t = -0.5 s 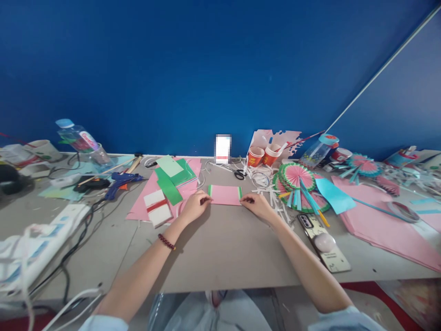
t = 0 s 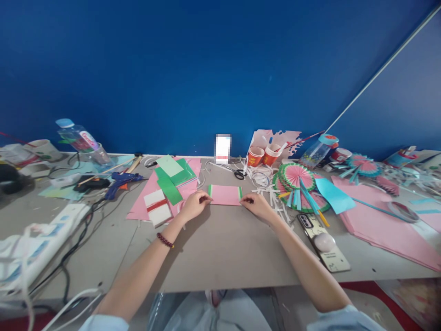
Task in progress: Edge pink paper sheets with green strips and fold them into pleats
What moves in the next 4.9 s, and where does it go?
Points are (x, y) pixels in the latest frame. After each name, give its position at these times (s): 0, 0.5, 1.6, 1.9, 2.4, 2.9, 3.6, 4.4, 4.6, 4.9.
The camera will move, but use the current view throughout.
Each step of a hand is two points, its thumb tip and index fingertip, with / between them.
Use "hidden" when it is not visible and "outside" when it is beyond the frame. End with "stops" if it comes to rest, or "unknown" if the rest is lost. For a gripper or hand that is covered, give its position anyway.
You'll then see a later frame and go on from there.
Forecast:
left hand: (210, 200)/(211, 202) (210, 200)/(212, 202) (208, 200)/(212, 201) (208, 200)/(212, 201) (209, 200)/(213, 203) (213, 217)/(216, 208) (219, 219)/(220, 205) (220, 219)/(223, 205) (217, 214)/(222, 205) (213, 202)/(215, 203)
right hand: (242, 202)/(240, 204) (242, 202)/(240, 204) (243, 203)/(241, 204) (242, 202)/(240, 204) (243, 203)/(240, 203) (239, 210)/(236, 209) (233, 219)/(232, 206) (231, 220)/(226, 203) (230, 219)/(227, 204) (239, 206)/(236, 203)

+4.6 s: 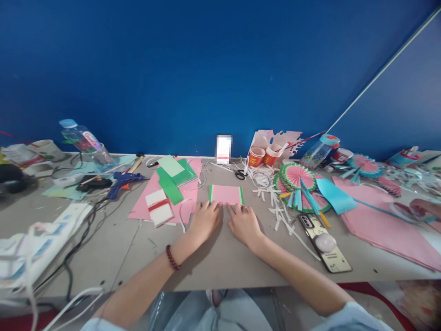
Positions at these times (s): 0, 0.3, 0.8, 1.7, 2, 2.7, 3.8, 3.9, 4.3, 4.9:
pink paper sheet with green edge strips: (226, 195) (226, 195) (224, 195) (224, 196) (223, 196) (217, 190) (227, 195) (225, 193) (224, 194) (223, 198)
left hand: (218, 215)/(223, 205) (214, 202)/(216, 203) (213, 200)/(216, 198) (211, 197)/(210, 198) (210, 196)/(210, 199) (226, 215)/(229, 204) (211, 205)/(217, 204) (210, 204)/(217, 204) (211, 202)/(219, 200) (212, 206)/(218, 207)
right hand: (231, 219)/(227, 204) (240, 206)/(236, 203) (240, 200)/(236, 201) (240, 200)/(237, 201) (240, 199)/(237, 201) (231, 206)/(227, 204) (250, 198)/(241, 189) (249, 197)/(241, 192) (244, 199)/(238, 199) (240, 204)/(237, 206)

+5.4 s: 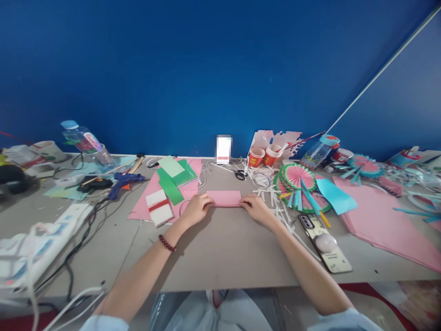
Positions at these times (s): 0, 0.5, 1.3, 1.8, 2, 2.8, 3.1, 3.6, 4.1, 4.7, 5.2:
left hand: (213, 202)/(216, 206) (213, 202)/(213, 206) (213, 203)/(213, 205) (213, 203)/(214, 205) (214, 203)/(214, 205) (210, 203)/(214, 204) (209, 203)/(214, 205) (208, 204)/(214, 206) (212, 205)/(213, 206) (207, 210)/(210, 214) (218, 222)/(217, 211)
right hand: (240, 202)/(237, 206) (241, 203)/(239, 205) (241, 203)/(238, 204) (241, 204)/(239, 205) (241, 204)/(239, 205) (241, 204)/(239, 206) (241, 204)/(239, 206) (241, 204)/(239, 205) (242, 205)/(238, 205) (239, 207)/(235, 207) (236, 219)/(229, 207)

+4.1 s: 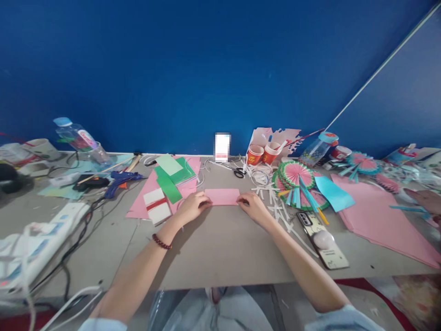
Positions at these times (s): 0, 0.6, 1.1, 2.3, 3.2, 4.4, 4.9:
pink paper sheet with green edge strips: (223, 197) (222, 197) (222, 197) (222, 198) (223, 193) (228, 190) (223, 190)
left hand: (211, 203)/(212, 204) (205, 208)/(209, 212) (216, 220)/(215, 209) (208, 207)/(213, 207) (216, 206)/(220, 201) (213, 206)/(221, 203) (208, 201)/(216, 200)
right hand: (240, 203)/(236, 203) (238, 205)/(234, 205) (235, 217)/(228, 205) (234, 216)/(229, 205) (234, 203)/(229, 204) (251, 193)/(244, 182) (246, 194)/(237, 188)

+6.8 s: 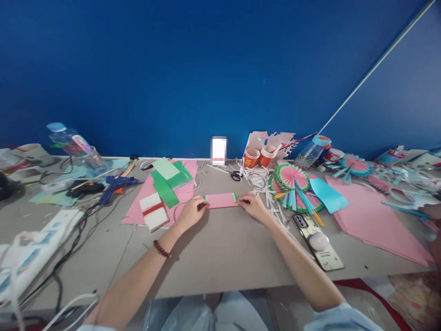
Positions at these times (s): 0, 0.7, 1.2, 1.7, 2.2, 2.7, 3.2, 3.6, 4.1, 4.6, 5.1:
left hand: (207, 204)/(209, 208) (207, 205)/(210, 208) (208, 205)/(209, 206) (207, 206)/(210, 207) (205, 206)/(213, 208) (212, 207)/(213, 208) (210, 209)/(212, 209) (212, 220)/(215, 216) (216, 224)/(217, 211) (217, 223)/(221, 213) (218, 223)/(221, 213)
right hand: (238, 201)/(236, 204) (239, 202)/(236, 204) (238, 202)/(236, 204) (238, 202)/(236, 204) (239, 203)/(236, 204) (238, 206)/(235, 207) (240, 209)/(237, 210) (238, 215)/(231, 205) (235, 220)/(229, 207) (231, 220)/(228, 207) (230, 224)/(225, 207)

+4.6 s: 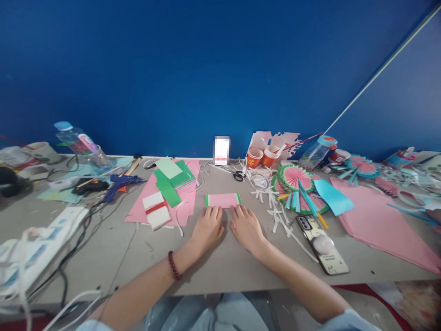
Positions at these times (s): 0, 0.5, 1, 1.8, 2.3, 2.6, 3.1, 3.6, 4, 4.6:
pink paper sheet with green edge strips: (223, 200) (222, 201) (223, 201) (223, 200) (227, 192) (235, 199) (228, 198) (221, 196) (223, 201) (222, 200)
left hand: (220, 223)/(223, 213) (220, 223)/(224, 213) (218, 216)/(221, 211) (214, 204)/(220, 201) (226, 218)/(230, 210) (216, 211)/(226, 205) (207, 206)/(217, 200) (209, 204)/(216, 203) (209, 205)/(211, 191) (214, 208)/(216, 208)
right hand: (233, 221)/(230, 207) (232, 224)/(228, 207) (233, 220)/(230, 208) (235, 208)/(231, 209) (229, 210)/(227, 210) (228, 211)/(224, 209) (245, 206)/(238, 196) (243, 201)/(237, 201) (240, 206)/(238, 208) (240, 206)/(237, 206)

